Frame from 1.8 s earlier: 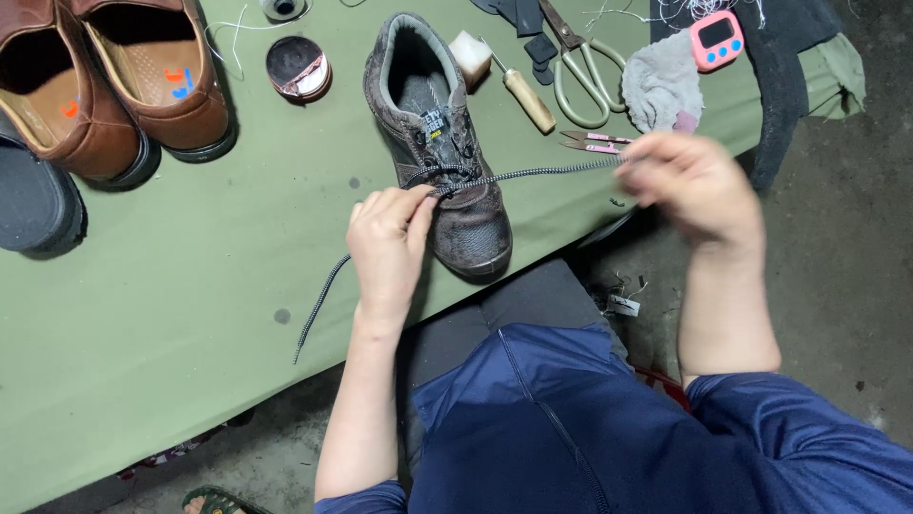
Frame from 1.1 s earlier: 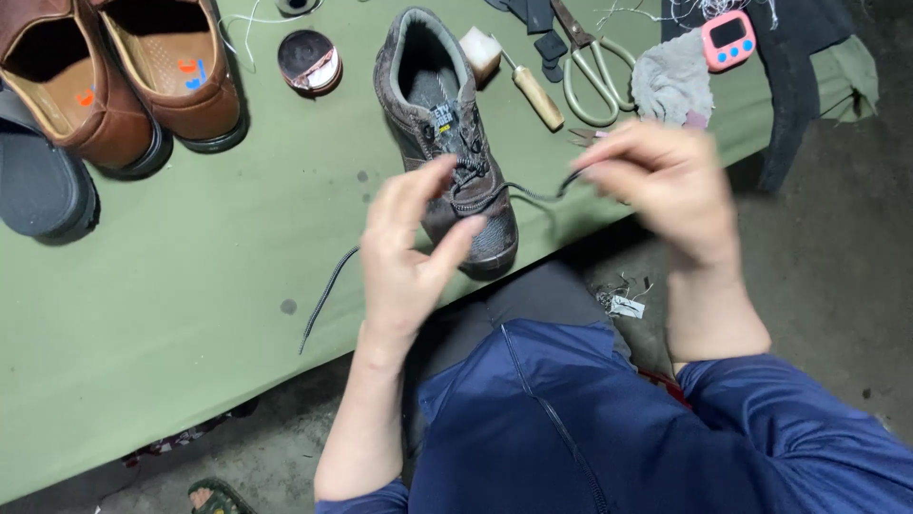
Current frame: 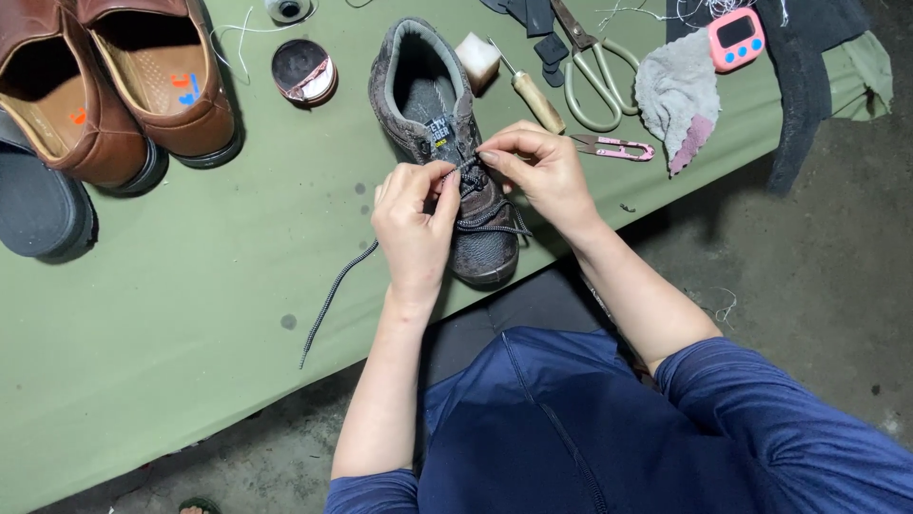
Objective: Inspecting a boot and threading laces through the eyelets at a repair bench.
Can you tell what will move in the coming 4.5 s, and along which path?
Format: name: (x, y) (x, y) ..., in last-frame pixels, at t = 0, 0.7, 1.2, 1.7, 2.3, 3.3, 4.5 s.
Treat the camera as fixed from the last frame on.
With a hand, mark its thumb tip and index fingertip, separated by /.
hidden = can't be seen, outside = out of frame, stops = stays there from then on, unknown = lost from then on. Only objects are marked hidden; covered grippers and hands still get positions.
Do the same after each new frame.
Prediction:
black and white speckled shoelace: (474, 193) (478, 193) (466, 176) (477, 163) (475, 171) (492, 238) (466, 182)
left hand: (455, 173)/(454, 167) (465, 169)/(464, 168) (434, 183)/(421, 165) (411, 222)/(406, 216) (406, 237)/(408, 242) (515, 384)/(511, 369) (467, 198)/(467, 194)
right hand: (482, 155)/(480, 149) (487, 157)/(482, 149) (546, 116)/(548, 113) (856, 67)/(843, 68) (761, 141)/(746, 148) (872, 474)/(868, 463) (472, 176)/(473, 179)

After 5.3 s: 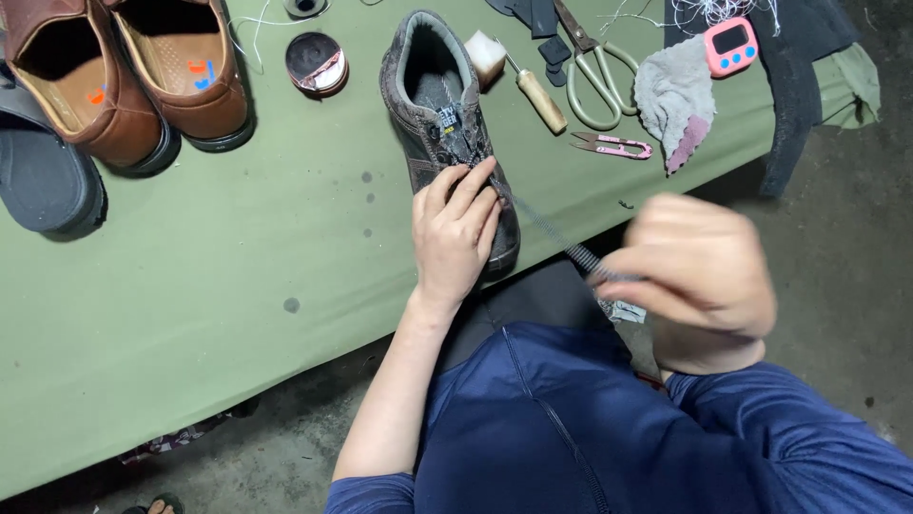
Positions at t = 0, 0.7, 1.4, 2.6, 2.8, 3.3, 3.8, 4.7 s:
black and white speckled shoelace: (539, 221) (572, 178) (592, 212) (500, 271) (499, 272) (490, 230) (458, 197) (450, 165)
left hand: (495, 197)/(492, 197) (489, 197)/(486, 190) (489, 199)/(500, 179) (550, 366)/(539, 397) (550, 359)/(534, 391) (514, 327)/(526, 295) (446, 369)/(424, 341) (431, 140)/(423, 126)
right hand: (603, 291)/(597, 270) (749, 214)/(727, 179) (726, 254)/(699, 236) (537, 328)/(503, 330) (529, 331)/(501, 336) (561, 295)/(543, 306) (509, 156)/(495, 154) (459, 134)/(458, 131)

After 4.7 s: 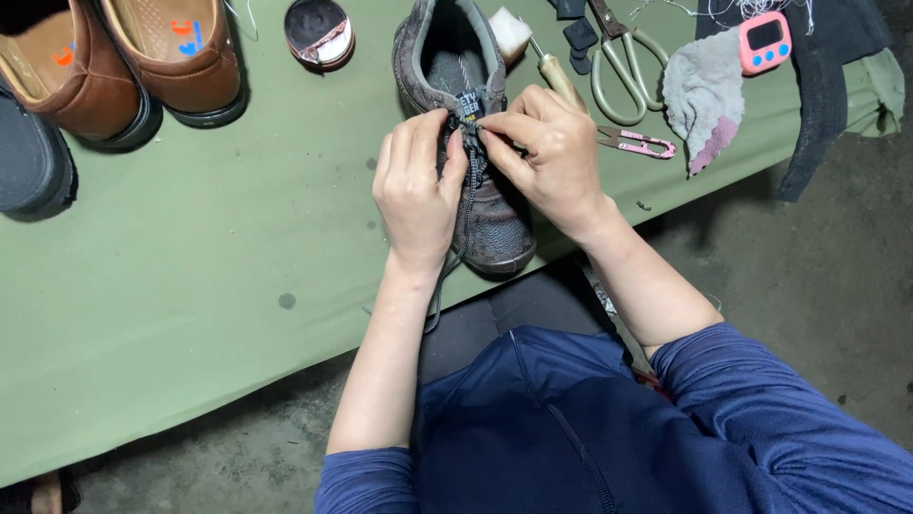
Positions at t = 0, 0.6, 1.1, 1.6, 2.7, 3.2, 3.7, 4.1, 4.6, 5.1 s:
black and white speckled shoelace: (471, 160) (472, 159) (473, 159) (464, 135) (381, 155) (392, 156) (451, 131) (366, 210) (490, 142) (514, 137)
left hand: (452, 131)/(444, 115) (463, 143)/(445, 111) (451, 135)/(460, 126) (355, 122)/(350, 126) (139, 251)/(122, 249) (149, 262)/(127, 259) (167, 268)/(145, 259) (515, 190)/(475, 116) (429, 146)/(428, 137) (511, 153)/(513, 124)
right hand: (483, 125)/(481, 121) (482, 127)/(485, 127) (477, 126)/(481, 123) (500, 130)/(498, 97) (461, 208)/(452, 216) (466, 178)/(449, 175) (598, 52)/outside (490, 160)/(467, 130) (576, 127)/(567, 117) (546, 117)/(540, 109)

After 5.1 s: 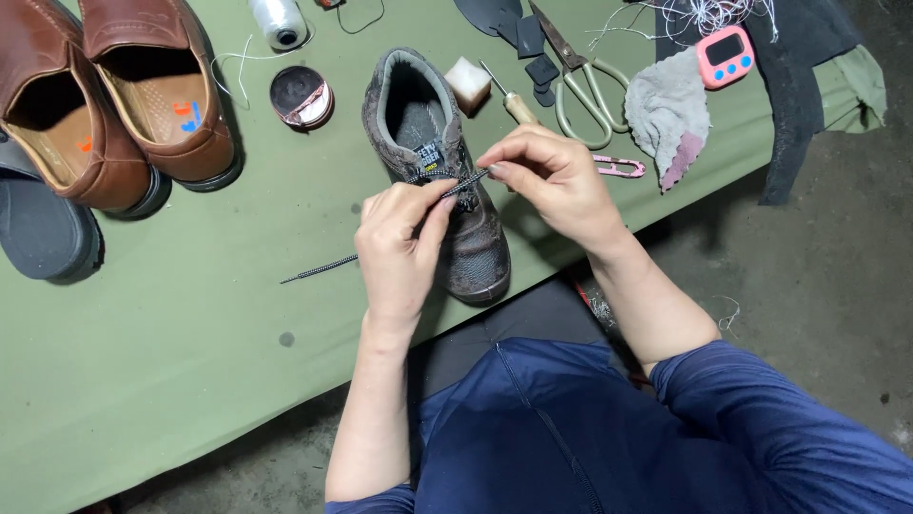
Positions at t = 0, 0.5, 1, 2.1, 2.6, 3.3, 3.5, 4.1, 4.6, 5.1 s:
black and white speckled shoelace: (459, 187) (459, 190) (462, 185) (463, 187) (466, 188) (447, 177) (454, 161) (446, 167) (453, 184) (407, 164)
left hand: (459, 201)/(456, 176) (452, 197)/(453, 179) (450, 165)/(453, 158) (450, 162)/(452, 164) (455, 159)/(459, 162) (382, 189)/(371, 166) (404, 214)/(392, 187) (394, 226)/(383, 213) (397, 200)/(393, 189) (346, 164)/(393, 180)
right hand: (487, 167)/(480, 160) (483, 161)/(482, 142) (462, 158)/(462, 137) (466, 169)/(468, 147) (472, 158)/(469, 143) (595, 94)/(595, 94) (725, 82)/(712, 81) (883, 154)/(837, 134) (846, 200)/(804, 168) (430, 133)/(407, 92)

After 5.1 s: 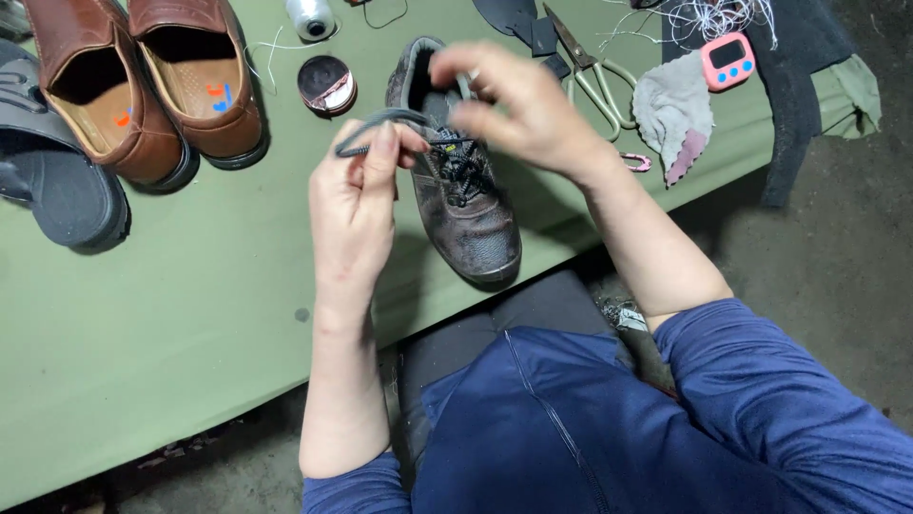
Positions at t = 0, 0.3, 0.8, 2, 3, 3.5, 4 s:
black and white speckled shoelace: (435, 138) (435, 145) (460, 133) (468, 185) (442, 127) (457, 170) (454, 144)
left hand: (386, 129)/(423, 151) (346, 90)/(395, 127) (448, 156)/(374, 72) (441, 139)/(438, 147) (421, 128)/(453, 130) (440, 125)/(451, 113) (429, 132)/(419, 135)
right hand: (456, 113)/(436, 76) (447, 164)/(423, 124) (492, 9)/(496, 66) outside/(375, 59) outside/(470, 20) (504, 74)/(480, 72) (498, 89)/(504, 102)

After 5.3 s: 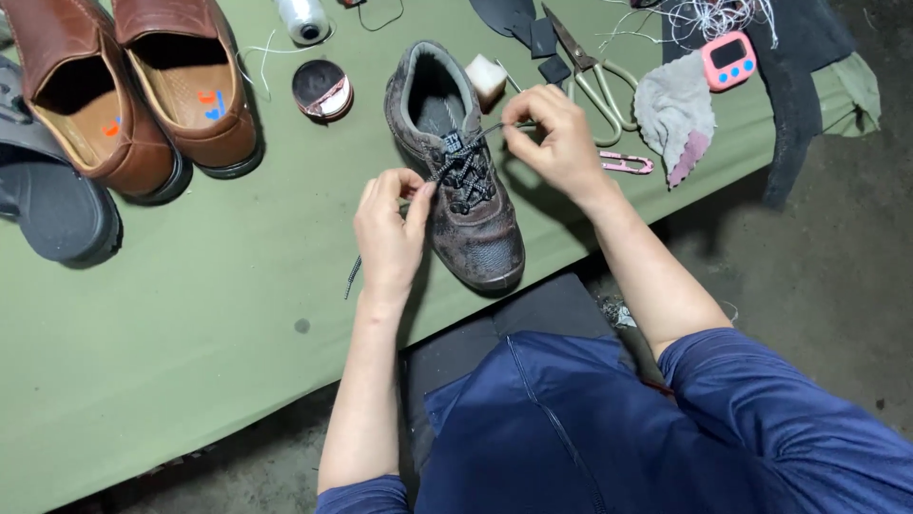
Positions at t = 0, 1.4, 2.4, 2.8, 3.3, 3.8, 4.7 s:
black and white speckled shoelace: (464, 160) (454, 145) (453, 141) (455, 151) (470, 159) (470, 157) (468, 146)
left hand: (430, 186)/(422, 192) (465, 150)/(473, 131) (448, 142)/(444, 134) (453, 159)/(447, 145) (458, 140)/(461, 147) (444, 149)/(459, 145) (446, 171)/(464, 157)
right hand: (506, 128)/(505, 128) (435, 119)/(443, 122) (461, 152)/(458, 145) (452, 157)/(445, 123) (465, 118)/(445, 120) (466, 111)/(467, 118) (476, 79)/(485, 84)

